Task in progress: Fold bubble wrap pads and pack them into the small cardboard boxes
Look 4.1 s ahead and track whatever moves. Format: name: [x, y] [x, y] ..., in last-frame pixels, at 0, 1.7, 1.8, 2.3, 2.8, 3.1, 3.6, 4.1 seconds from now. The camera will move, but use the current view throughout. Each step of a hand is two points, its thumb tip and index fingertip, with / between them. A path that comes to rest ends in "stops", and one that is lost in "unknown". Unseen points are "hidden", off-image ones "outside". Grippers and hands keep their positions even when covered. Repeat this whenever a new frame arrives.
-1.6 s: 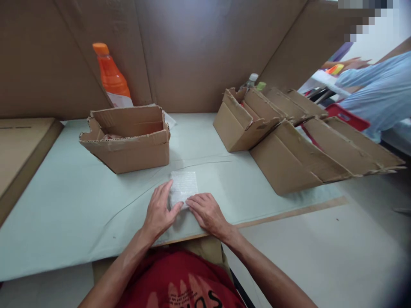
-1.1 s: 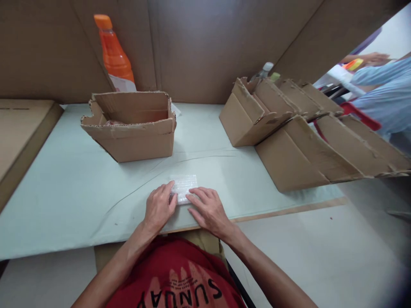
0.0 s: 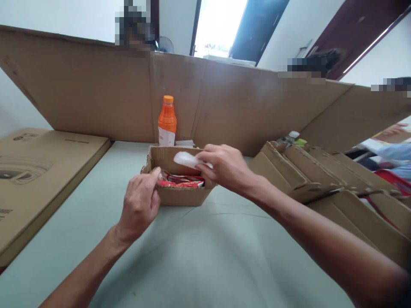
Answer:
small cardboard box with red and brown snack packets: [180, 178] [253, 235] [270, 245] [343, 254] [334, 249] stops
folded bubble wrap pad: [189, 160] [369, 260] [369, 260] [369, 260] [369, 260] [369, 260] outside [282, 273]
left hand: [154, 187]/[160, 164] [229, 253]/[211, 239] [245, 252]/[226, 232] [323, 283]/[298, 239] outside/[312, 283] outside outside [304, 299]/[278, 271]
right hand: [199, 164]/[199, 166] [276, 293]/[303, 248] [297, 306]/[334, 269] outside outside outside/[390, 255] outside/[410, 247] outside

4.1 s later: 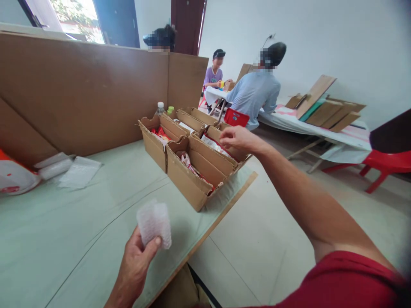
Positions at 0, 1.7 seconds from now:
folded bubble wrap pad: [155, 224] [129, 229]
left hand: [162, 233]/[159, 222] [126, 232]/[123, 219]
right hand: [219, 144]/[217, 146] [233, 126]/[234, 131]

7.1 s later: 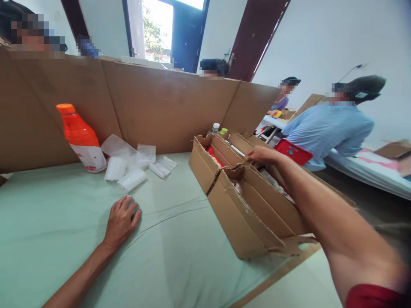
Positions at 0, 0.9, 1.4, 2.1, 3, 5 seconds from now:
small cardboard box with red and brown snack packets: [257, 214] [257, 214] [257, 214] [257, 214] [257, 214] [53, 216]
left hand: [139, 209]/[138, 205] [136, 209]/[138, 207] [135, 208]/[138, 207] [135, 207]/[138, 204] [137, 205]/[135, 194] [41, 253]/[36, 246]
right hand: [250, 151]/[256, 158] [224, 173]/[221, 174] unknown

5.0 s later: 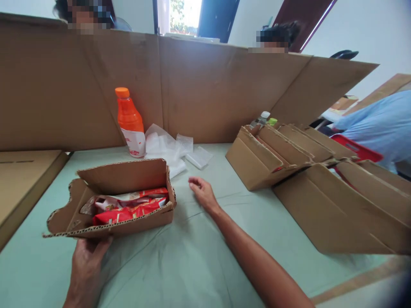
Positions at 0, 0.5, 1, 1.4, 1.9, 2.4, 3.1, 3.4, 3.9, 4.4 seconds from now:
long bubble wrap strip: [176, 169] [201, 179] [226, 228] [221, 224] [228, 264] [217, 229] [210, 234] [213, 240] [214, 228] [216, 242]
right hand: [188, 183]/[187, 180] [212, 169]/[215, 178] [248, 217]/[239, 202] [230, 243]/[228, 232] [249, 245]/[239, 235] [210, 187]/[210, 180] [243, 264]/[228, 260] [246, 279]/[232, 278] [236, 258]/[236, 235] [234, 275]/[223, 272]

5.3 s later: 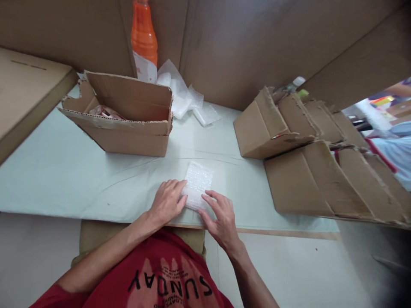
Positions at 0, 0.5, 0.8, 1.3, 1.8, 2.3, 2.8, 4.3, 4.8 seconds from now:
small cardboard box with red and brown snack packets: [122, 115] [122, 115] [122, 115] [122, 115] [122, 115] [122, 115] [122, 115] [142, 138] [78, 89]
long bubble wrap strip: [197, 186] [192, 194] [188, 202] [180, 190] [181, 188] [143, 84] [132, 106] [142, 130] hidden
left hand: [183, 194]/[188, 184] [183, 200]/[179, 185] [183, 202]/[182, 188] [177, 197]/[180, 184] [173, 196]/[178, 186] [94, 124]/[68, 83] [91, 128]/[49, 88] [122, 170]/[89, 139] unknown
right hand: [199, 207]/[199, 195] [197, 201]/[194, 195] [203, 198]/[207, 185] [181, 204]/[182, 188] [179, 191]/[177, 184] [140, 81]/[141, 81] [135, 89]/[138, 85] [161, 150]/[167, 142] [119, 142]/[114, 124]

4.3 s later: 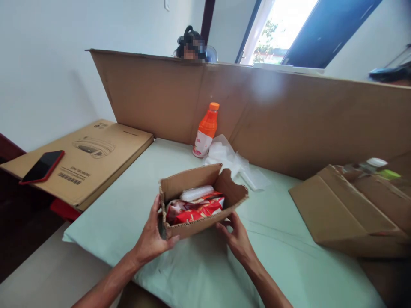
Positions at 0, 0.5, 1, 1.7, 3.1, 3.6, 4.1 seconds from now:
small cardboard box with red and brown snack packets: [199, 203] [160, 157] [132, 123] hidden [152, 133] stops
small cardboard box with two red snack packets: [340, 210] [340, 210] [340, 210] [340, 210] [225, 236] [191, 180] [192, 183]
flat bubble wrap piece: [254, 178] [254, 178] [254, 178] [254, 178] [254, 178] [254, 178] [248, 169]
right hand: [215, 219]/[219, 208] [172, 197]/[171, 181] [174, 197]/[171, 186] [183, 222]/[182, 218] [290, 306]/[279, 278] [248, 212]/[239, 199] [256, 170]/[252, 168]

